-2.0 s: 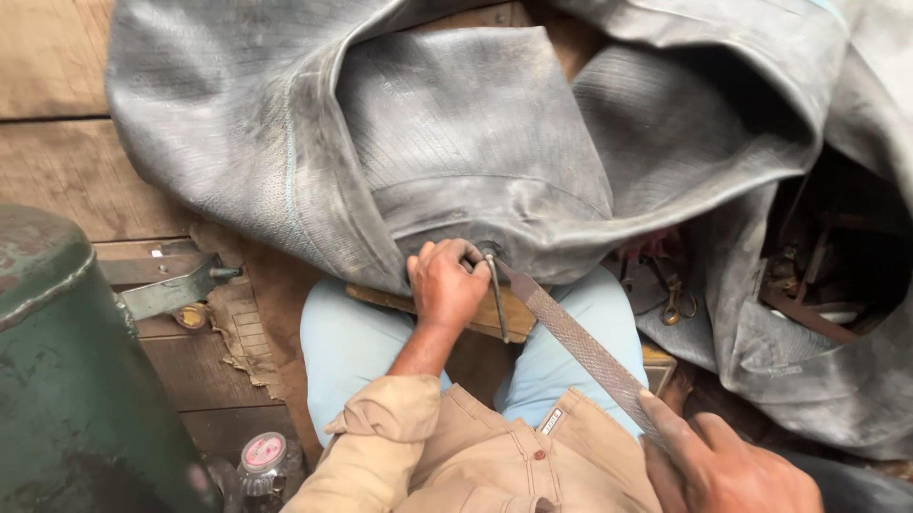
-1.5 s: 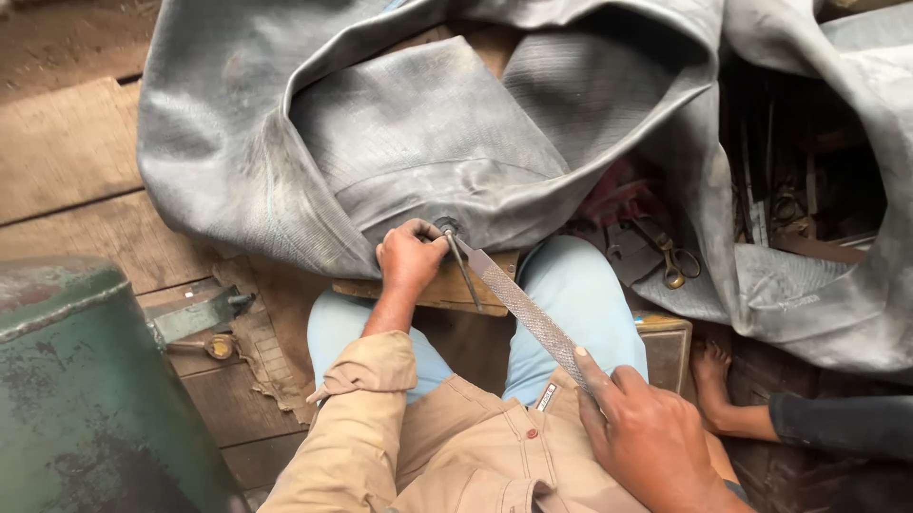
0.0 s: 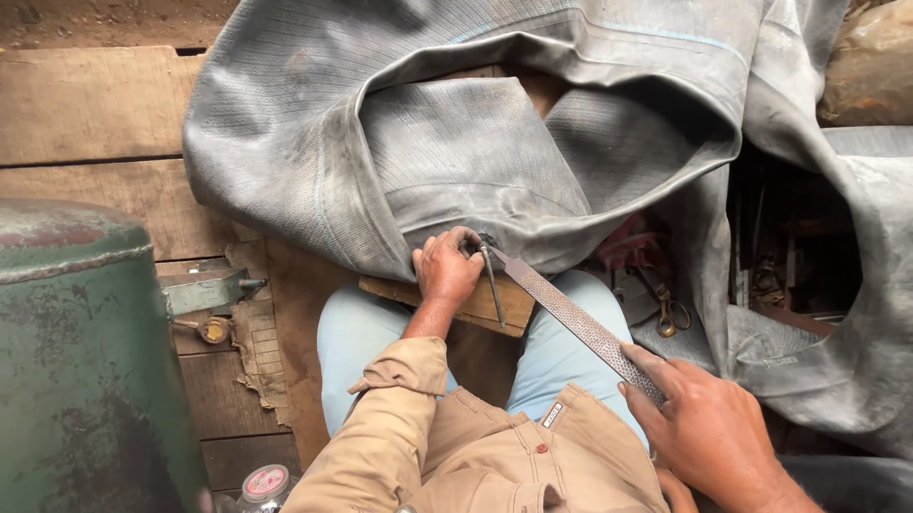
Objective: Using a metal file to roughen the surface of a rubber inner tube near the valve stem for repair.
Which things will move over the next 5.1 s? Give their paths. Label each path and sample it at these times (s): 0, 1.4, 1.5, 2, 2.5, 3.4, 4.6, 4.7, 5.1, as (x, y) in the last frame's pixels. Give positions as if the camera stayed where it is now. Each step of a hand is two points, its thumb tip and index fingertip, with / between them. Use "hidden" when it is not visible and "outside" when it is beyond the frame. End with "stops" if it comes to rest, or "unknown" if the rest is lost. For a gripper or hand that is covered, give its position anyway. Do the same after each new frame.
metal rasp file: (582, 326) (609, 292) (598, 299) (589, 286) (558, 230) (486, 232) (491, 208) stops
left hand: (486, 253)/(476, 246) (487, 254)/(477, 243) (488, 254)/(477, 242) (488, 253)/(487, 242) (497, 252)/(497, 241) (486, 242)/(474, 225) (486, 240)/(486, 230) stops
right hand: (622, 392)/(626, 337) (648, 343)/(648, 287) (646, 352)/(645, 300) (637, 325)/(634, 289) (611, 252)/(616, 230) (576, 189)/(531, 229) (503, 185)/(493, 220) (498, 180)/(491, 218) (500, 187)/(485, 216)

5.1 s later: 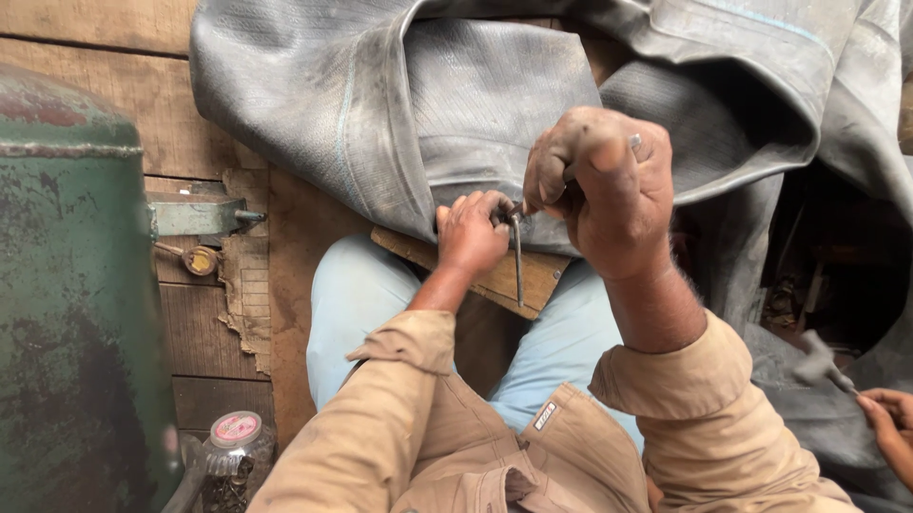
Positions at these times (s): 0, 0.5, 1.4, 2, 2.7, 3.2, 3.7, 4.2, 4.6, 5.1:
metal rasp file: (575, 178) (624, 154) (614, 220) (545, 226) (532, 223) (505, 226) (495, 223) (465, 311) (494, 328) (494, 323)
gray rubber inner tube with valve stem: (499, 111) (538, 70) (501, 106) (499, 101) (498, 102) (499, 101) (502, 98) (502, 110) (519, 107) (514, 106)
left hand: (504, 221)/(506, 210) (596, 176)/(622, 131) (503, 220)/(495, 205) (496, 219)/(501, 200) (495, 218)/(499, 201) (498, 218)/(499, 196) (514, 219)/(493, 204) (505, 239)/(495, 213) (532, 252)/(509, 237) (536, 251)/(513, 233)
right hand: (620, 151)/(558, 191) (660, 148)/(568, 186) (704, 229)/(586, 225) (612, 218)/(532, 240) (585, 211)/(518, 241) (539, 218)/(493, 240) (491, 227)/(477, 244) (376, 428)/(392, 371) (374, 492)/(398, 410) (389, 502)/(425, 413)

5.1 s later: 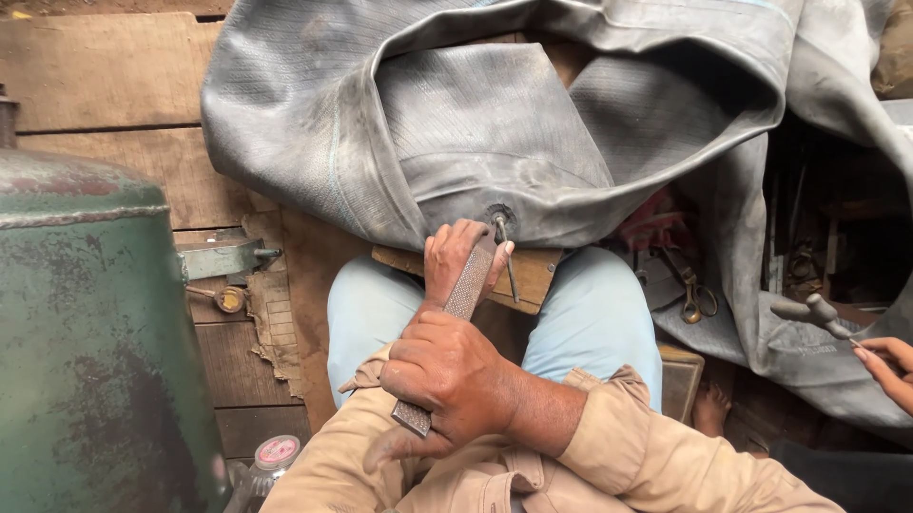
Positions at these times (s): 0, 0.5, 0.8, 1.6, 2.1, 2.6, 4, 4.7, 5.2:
metal rasp file: (458, 306) (465, 284) (463, 289) (483, 273) (540, 349) (636, 260) (546, 232) (559, 218) (563, 218)
gray rubber inner tube with valve stem: (482, 123) (479, 133) (479, 133) (479, 133) (479, 133) (468, 144) (473, 138) (474, 127) (470, 137)
small wooden board: (514, 278) (514, 278) (514, 278) (514, 278) (472, 288) (469, 291) (483, 302) stops
left hand: (511, 246)/(489, 234) (510, 242)/(483, 226) (512, 262)/(488, 272) (515, 258)/(495, 251) (431, 283)/(420, 278) (432, 283)/(419, 268) (461, 272)/(446, 249) (480, 242)/(491, 225) (495, 250)/(494, 216)
right hand: (380, 466)/(405, 389) (402, 405)/(434, 379) (422, 401)/(439, 384) (459, 370)/(474, 360) (609, 402)/(595, 359) (547, 247)/(537, 226) (535, 229)/(538, 222) (539, 227)/(549, 213) (542, 229)/(556, 213)

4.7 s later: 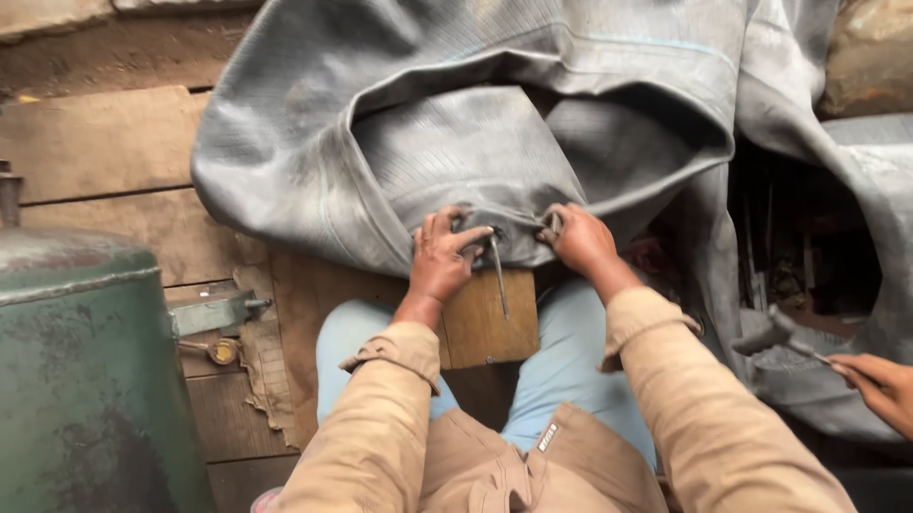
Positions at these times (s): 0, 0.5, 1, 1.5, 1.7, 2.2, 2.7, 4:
metal rasp file: (555, 225) (559, 225) (570, 226) (592, 230) (588, 226) (586, 208) (606, 242) (572, 205)
gray rubber inner tube with valve stem: (468, 150) (465, 159) (466, 164) (467, 162) (465, 158) (463, 162) stops
left hand: (482, 252)/(491, 235) (497, 258)/(493, 227) (501, 260)/(492, 224) (500, 260)/(491, 217) (502, 259)/(492, 216) (503, 260)/(492, 219) (508, 254)/(489, 217) (513, 260)/(493, 222)
right hand: (537, 235)/(545, 222) (540, 237)/(552, 221) (611, 178)/(580, 205) (766, 201)/(674, 259) (743, 202)/(663, 253) (732, 178)/(659, 231) (736, 187)/(708, 229) (664, 199)/(698, 226)

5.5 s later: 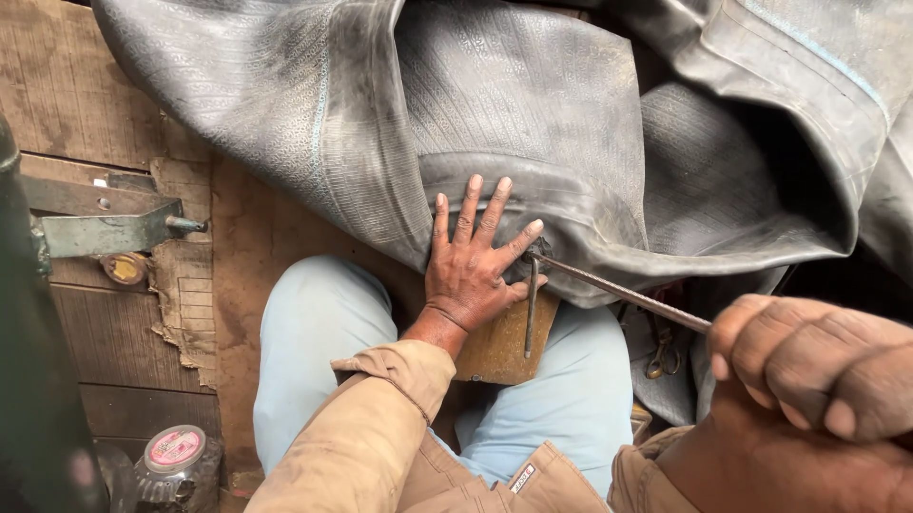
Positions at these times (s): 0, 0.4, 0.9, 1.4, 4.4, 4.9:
metal rasp file: (668, 312) (650, 353) (565, 441) (556, 422) hidden hidden
gray rubber inner tube with valve stem: (514, 114) (522, 116) (521, 131) (521, 131) (531, 104) (530, 98)
left hand: (547, 285)/(540, 229) (547, 286)/(543, 230) (549, 288)/(541, 229) (552, 290)/(539, 228) (561, 269)/(557, 212) (560, 262)/(550, 208)
right hand: (909, 431)/(845, 423) outside/(751, 476) outside outside unknown

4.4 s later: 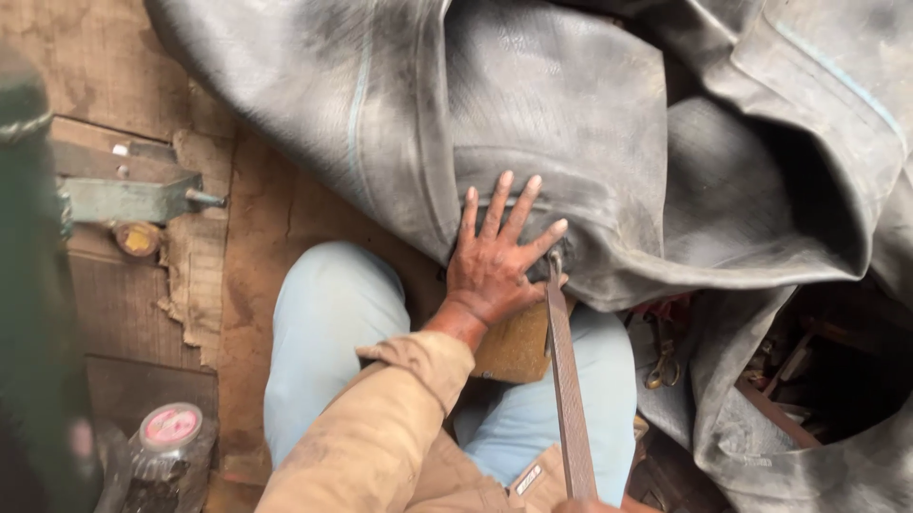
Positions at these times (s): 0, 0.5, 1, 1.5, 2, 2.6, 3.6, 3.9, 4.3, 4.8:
metal rasp file: hidden hidden (567, 412) (644, 420) (681, 433) (663, 416) (591, 427) (573, 417) (577, 416) (589, 417)
gray rubber inner tube with valve stem: (549, 117) (548, 110) (540, 119) (539, 123) (549, 129) (552, 123) (537, 133) (541, 125) (550, 121) (548, 118)
left hand: (567, 284)/(566, 227) (567, 277)/(560, 222) (556, 284)/(553, 227) (552, 282)/(548, 223) (536, 273)/(532, 230) (536, 277)/(527, 228) (525, 274)/(530, 229) (525, 274)/(524, 224) stops

